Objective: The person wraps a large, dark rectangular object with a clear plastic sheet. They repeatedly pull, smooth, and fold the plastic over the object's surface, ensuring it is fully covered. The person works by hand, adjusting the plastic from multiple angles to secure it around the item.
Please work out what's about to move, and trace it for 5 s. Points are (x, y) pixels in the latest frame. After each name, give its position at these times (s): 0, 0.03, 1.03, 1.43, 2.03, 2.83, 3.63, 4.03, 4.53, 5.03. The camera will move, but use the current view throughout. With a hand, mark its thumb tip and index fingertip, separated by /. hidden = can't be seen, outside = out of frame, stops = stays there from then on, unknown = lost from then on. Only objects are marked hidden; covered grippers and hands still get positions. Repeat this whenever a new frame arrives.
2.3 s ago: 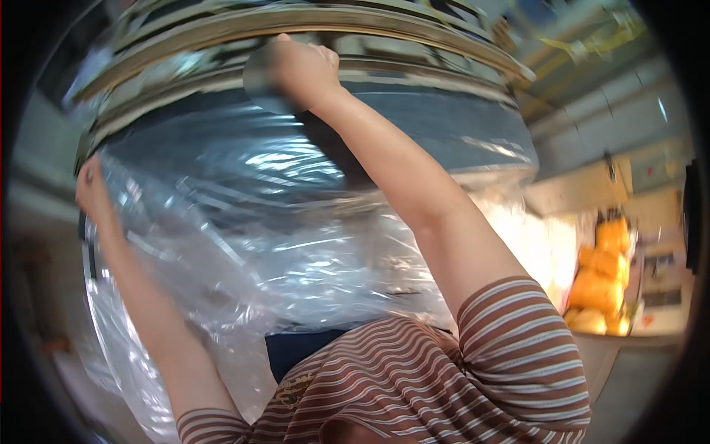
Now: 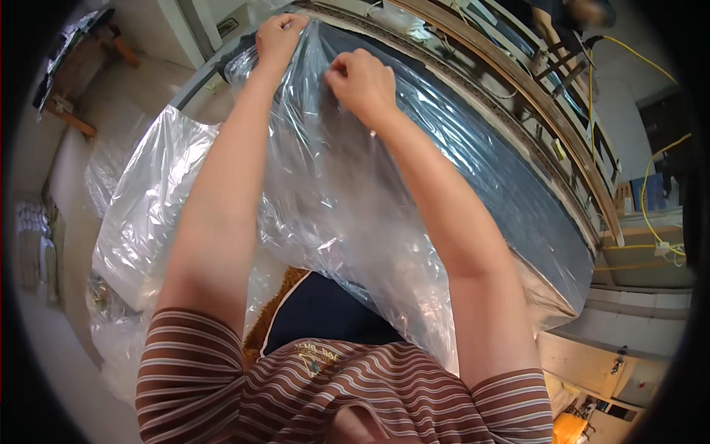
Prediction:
clear plastic sheet: (349, 205) (349, 204) (501, 301) (446, 248) (424, 231) (469, 263) (461, 239) (469, 227) (469, 226) (487, 230)
left hand: (306, 19)/(298, 19) (305, 19)/(298, 19) (299, 20)/(290, 19) (256, 26)/(248, 24) (237, 32)/(228, 30) (163, 46)/(163, 42) (241, 13)/(238, 13) outside outside/(258, 7) outside/(256, 2)
right hand: (336, 68)/(344, 68) (337, 61)/(341, 61) (571, 413)/(583, 409) (597, 320)/(611, 312) (599, 256)/(613, 257) (576, 253)/(577, 253) (593, 246)/(592, 245) (592, 234)/(592, 235) (599, 240)/(598, 246) (595, 248)/(591, 256)

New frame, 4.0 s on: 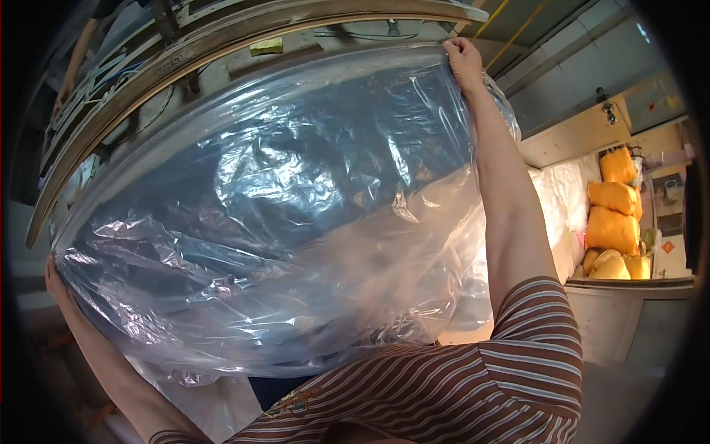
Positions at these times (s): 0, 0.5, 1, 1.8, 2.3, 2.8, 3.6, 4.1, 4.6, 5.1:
clear plastic sheet: (294, 216) (297, 211) (300, 210) (399, 322) (359, 332) (385, 319) (324, 247) (250, 283) (229, 292) (303, 300)
left hand: (48, 256)/(51, 252) (50, 257)/(57, 251) (45, 270)/(50, 266) (389, 240)/(384, 229) unknown
right hand: (443, 43)/(446, 43) (459, 39)/(467, 44) (459, 55)/(467, 65) (471, 199)/(475, 192) (440, 227)/(445, 221) (572, 249)/(569, 248) (459, 79)/(457, 62) (372, 61)/(366, 47) (135, 296)/(135, 276) (584, 161)/(606, 129)

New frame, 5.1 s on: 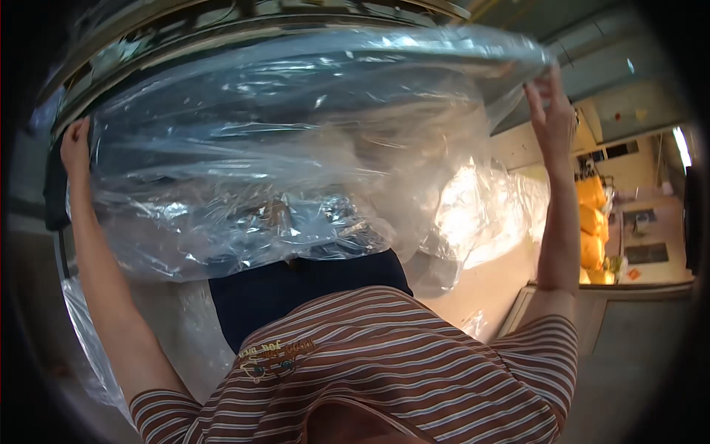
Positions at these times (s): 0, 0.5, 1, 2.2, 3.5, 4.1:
clear plastic sheet: (311, 155) (332, 153) (333, 159) (324, 158) (294, 126) (298, 135)
left hand: (84, 122)/(80, 125) (66, 167)/(63, 169) (62, 172)/(57, 172) (38, 281)/(39, 274) (51, 127)/(56, 129) unknown
right hand: (525, 86)/(542, 72) (465, 81)/(460, 86) (451, 109)/(451, 103) (425, 41)/(424, 39) (437, 25)/(439, 31) (399, 55)/(395, 56)

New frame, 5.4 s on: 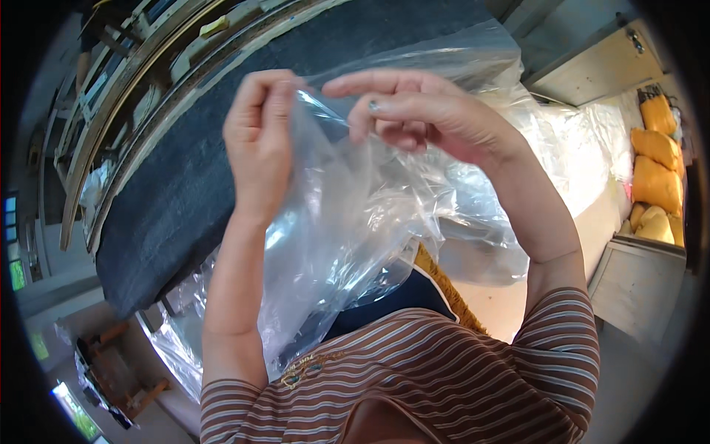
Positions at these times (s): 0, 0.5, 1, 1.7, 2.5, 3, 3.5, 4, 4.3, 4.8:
clear plastic sheet: (338, 205) (339, 197) (327, 232) (341, 167) (236, 243) (199, 284) (190, 323) (303, 266) (321, 193) (299, 195)
left hand: (283, 87)/(285, 78) (92, 276)/(92, 275) (101, 276)/(103, 275) (112, 297)/(105, 294) (96, 273)/(98, 270) (95, 270)/(96, 265) (95, 260)/(95, 257) (101, 255)/(98, 252) (105, 302)/(102, 301) (104, 315)/(103, 312)
right hand: (378, 104)/(348, 94) (442, 51)/(443, 26) (517, 119)/(521, 112) outside (128, 236)/(132, 234) (103, 285)/(110, 285) (600, 416)/(527, 441) unknown

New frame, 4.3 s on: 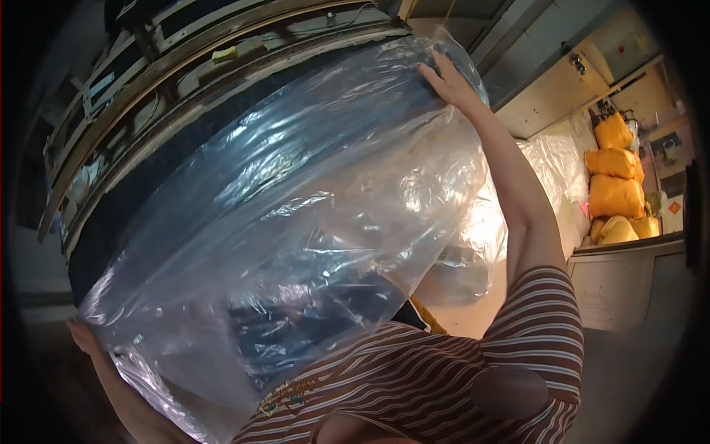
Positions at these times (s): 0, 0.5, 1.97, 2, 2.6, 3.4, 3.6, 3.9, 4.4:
clear plastic sheet: (300, 211) (279, 214) (213, 249) (215, 251) (214, 220) (236, 213) (258, 211) (282, 195) (268, 203)
left hand: (75, 314)/(71, 312) (72, 327)/(72, 325) (71, 284)/(71, 280) (71, 283)/(71, 280) (71, 229)/(73, 235) (59, 302)/(61, 298) (58, 307)/(52, 308) (147, 199)/(143, 194) (96, 296)/(98, 300)
right hand: (421, 67)/(427, 50) (373, 60)/(368, 42) (401, 10)/(403, 7) (395, 21)/(398, 19) (402, 19)/(410, 20) (363, 64)/(369, 57) (353, 103)/(354, 81) (366, 90)/(374, 67) (355, 117)/(356, 87)

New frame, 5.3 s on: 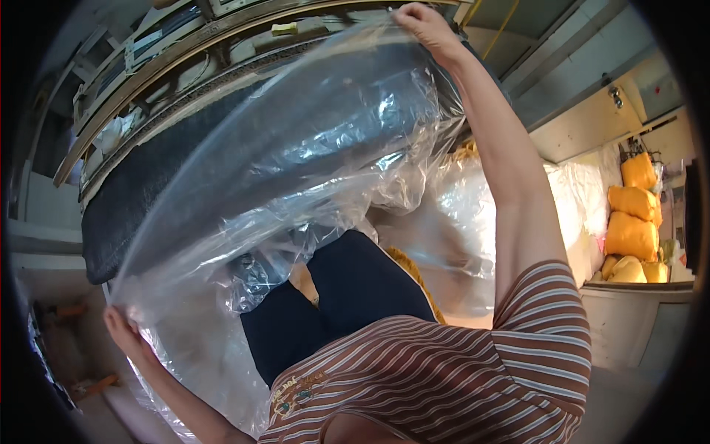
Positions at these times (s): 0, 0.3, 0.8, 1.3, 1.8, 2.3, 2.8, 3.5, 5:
clear plastic sheet: (300, 172) (271, 166) (274, 157) (273, 155) (281, 160) (286, 188) (228, 281) (264, 237) (331, 134)
left hand: (111, 307)/(111, 303) (91, 215)/(92, 213) (99, 167)/(99, 171) (97, 182)/(98, 184) (97, 249)/(88, 242) (324, 242)/(321, 228) (111, 310)/(90, 289) (48, 207)/(51, 183) (140, 174)/(134, 164)
right hand: (398, 18)/(398, 18) (402, 24)/(407, 23) (406, 26)/(417, 24) (411, 20)/(421, 29) (394, 55)/(398, 54) (393, 62)/(398, 51) (321, 186)/(305, 170) (460, 204)/(460, 201) (445, 60)/(451, 46)

